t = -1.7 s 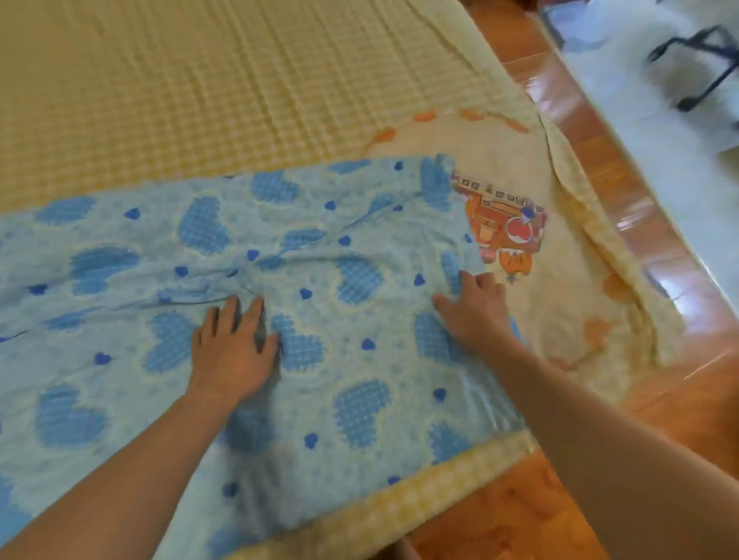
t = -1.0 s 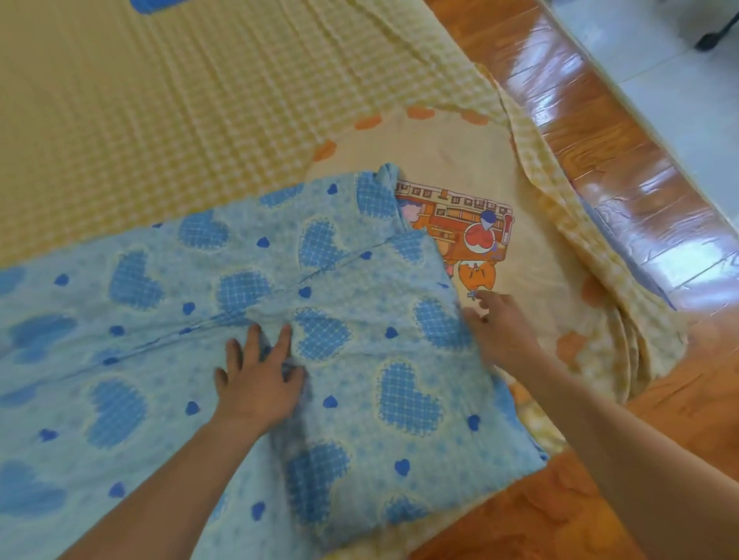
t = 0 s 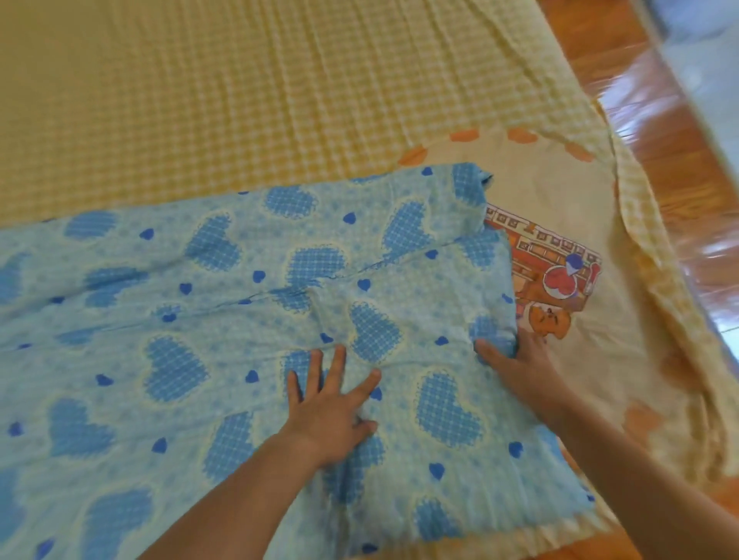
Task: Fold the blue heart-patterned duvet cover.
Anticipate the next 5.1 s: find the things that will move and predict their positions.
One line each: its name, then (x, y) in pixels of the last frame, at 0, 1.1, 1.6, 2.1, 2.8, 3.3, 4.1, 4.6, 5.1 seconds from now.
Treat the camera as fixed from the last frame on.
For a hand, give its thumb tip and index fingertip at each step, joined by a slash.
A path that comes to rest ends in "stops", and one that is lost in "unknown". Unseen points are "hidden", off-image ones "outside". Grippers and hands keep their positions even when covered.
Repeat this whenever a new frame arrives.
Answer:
blue heart-patterned duvet cover: (271, 369) outside outside outside outside outside outside outside outside
left hand: (374, 420)/(374, 366) outside outside outside outside outside outside outside outside
right hand: (476, 335)/(492, 328) outside outside/(31, 407) (16, 477)/(50, 415) (123, 427)/(162, 369) (159, 418)/(191, 368) unknown

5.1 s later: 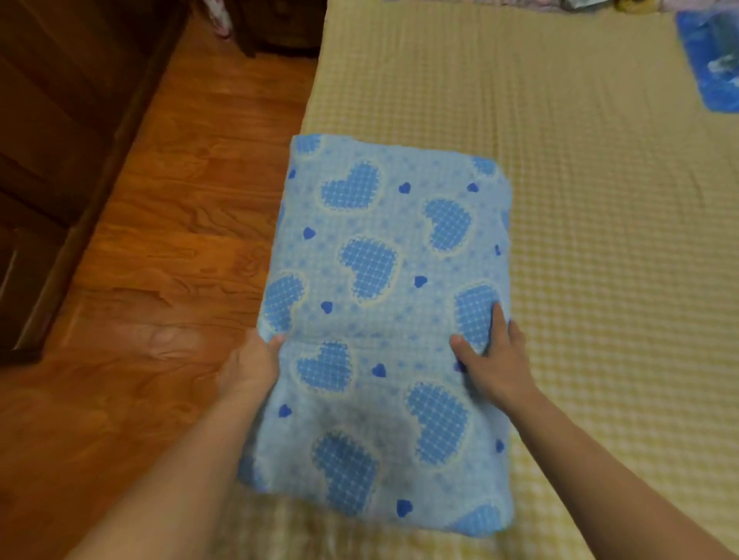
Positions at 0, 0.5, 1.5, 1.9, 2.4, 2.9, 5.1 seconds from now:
blue heart-patterned duvet cover: (387, 323) (387, 319) (565, 421) (556, 420) (417, 357) (429, 349) outside
left hand: (281, 340)/(259, 345) (330, 264)/(298, 254) (579, 361)/(546, 389) (554, 348)/(521, 386) (337, 295)/(335, 319) (338, 301)/(325, 299) outside
right hand: (451, 337)/(495, 306) (449, 406)/(480, 384) (645, 448)/(640, 469) (728, 543)/(704, 524) (523, 344)/(495, 363) (520, 348)/(520, 364) outside

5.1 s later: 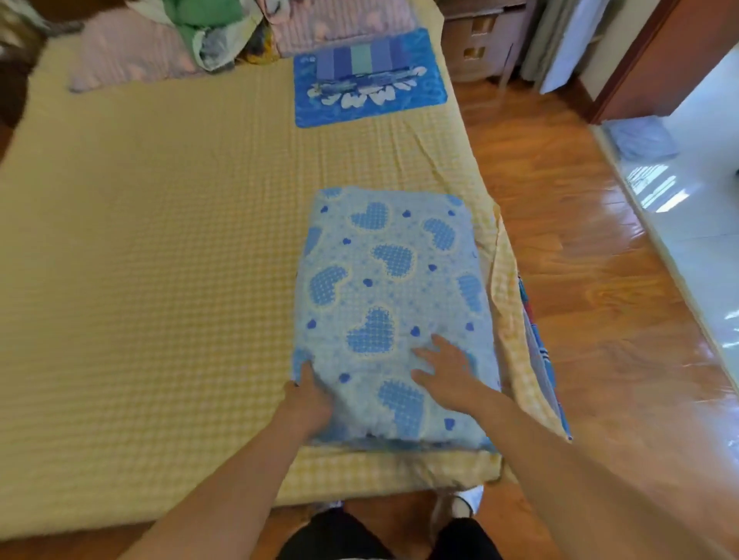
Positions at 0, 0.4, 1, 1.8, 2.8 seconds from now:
blue heart-patterned duvet cover: (393, 309) (401, 310) (381, 317) (422, 310) (422, 310)
left hand: (318, 387)/(300, 360) (380, 297)/(371, 269) (320, 306)/(304, 305) (444, 352)/(431, 322) (417, 384)/(400, 354)
right hand: (412, 372)/(415, 351) (422, 280)/(435, 251) (447, 306)/(460, 309) (545, 376)/(543, 381) (482, 325)/(486, 297)

